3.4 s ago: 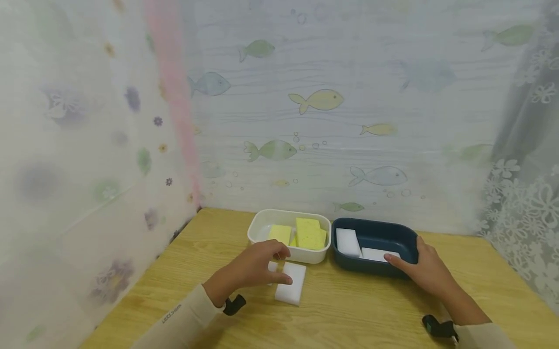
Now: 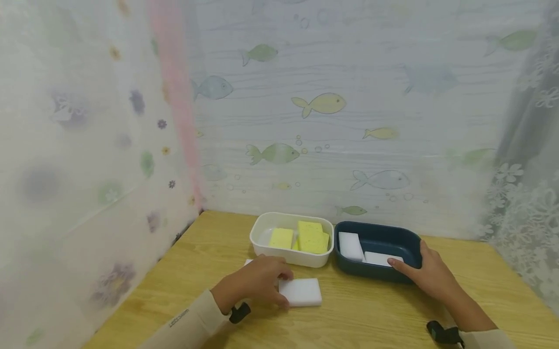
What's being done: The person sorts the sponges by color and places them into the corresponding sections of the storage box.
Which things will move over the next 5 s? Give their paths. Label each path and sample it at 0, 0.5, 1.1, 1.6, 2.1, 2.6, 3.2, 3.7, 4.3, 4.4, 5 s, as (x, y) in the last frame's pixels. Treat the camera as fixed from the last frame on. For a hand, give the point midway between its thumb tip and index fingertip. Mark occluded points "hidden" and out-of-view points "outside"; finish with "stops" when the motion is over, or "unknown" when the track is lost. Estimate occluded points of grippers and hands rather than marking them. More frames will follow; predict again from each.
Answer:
white rectangular sponge: (300, 292) (310, 280) (331, 262) (350, 245) (364, 237) (377, 234) (383, 238) (383, 241) (382, 250) stops
left hand: (288, 295) (299, 281) (319, 261) (336, 249) (350, 241) (364, 238) (371, 241) (371, 243) (370, 244) (369, 243) (345, 232)

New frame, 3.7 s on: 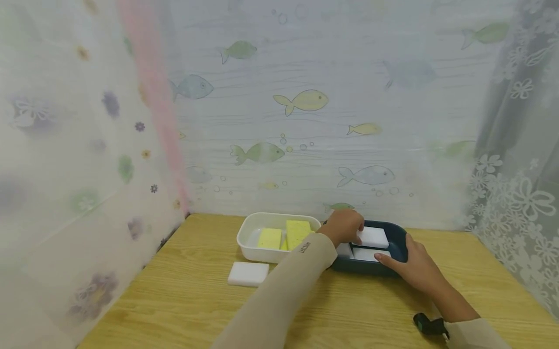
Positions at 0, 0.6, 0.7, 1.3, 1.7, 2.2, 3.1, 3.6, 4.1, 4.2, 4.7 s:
white rectangular sponge: (248, 273) (248, 273) (248, 273) (248, 273) (248, 273) (248, 273) (241, 278) (243, 283) (249, 289) (252, 289) (262, 291)
left hand: (358, 239) (357, 240) (357, 239) (332, 230) (307, 227) (275, 240) (254, 270) (249, 275) (256, 280) (257, 280) (262, 286)

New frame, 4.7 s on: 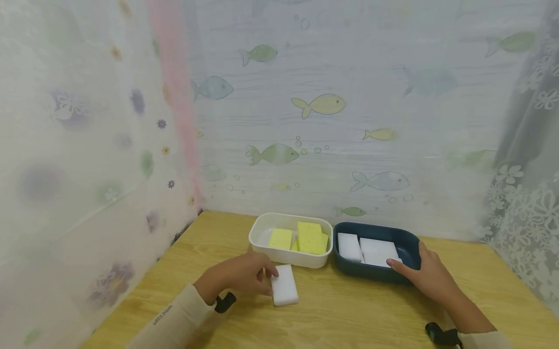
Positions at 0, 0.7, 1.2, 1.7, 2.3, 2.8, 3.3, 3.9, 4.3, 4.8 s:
white rectangular sponge: (284, 284) (287, 286) (308, 288) (331, 268) (344, 253) (356, 241) (368, 239) (376, 245) (375, 250) (375, 250)
left hand: (273, 284) (280, 287) (301, 289) (322, 269) (335, 254) (346, 242) (360, 240) (368, 247) (369, 252) (368, 251)

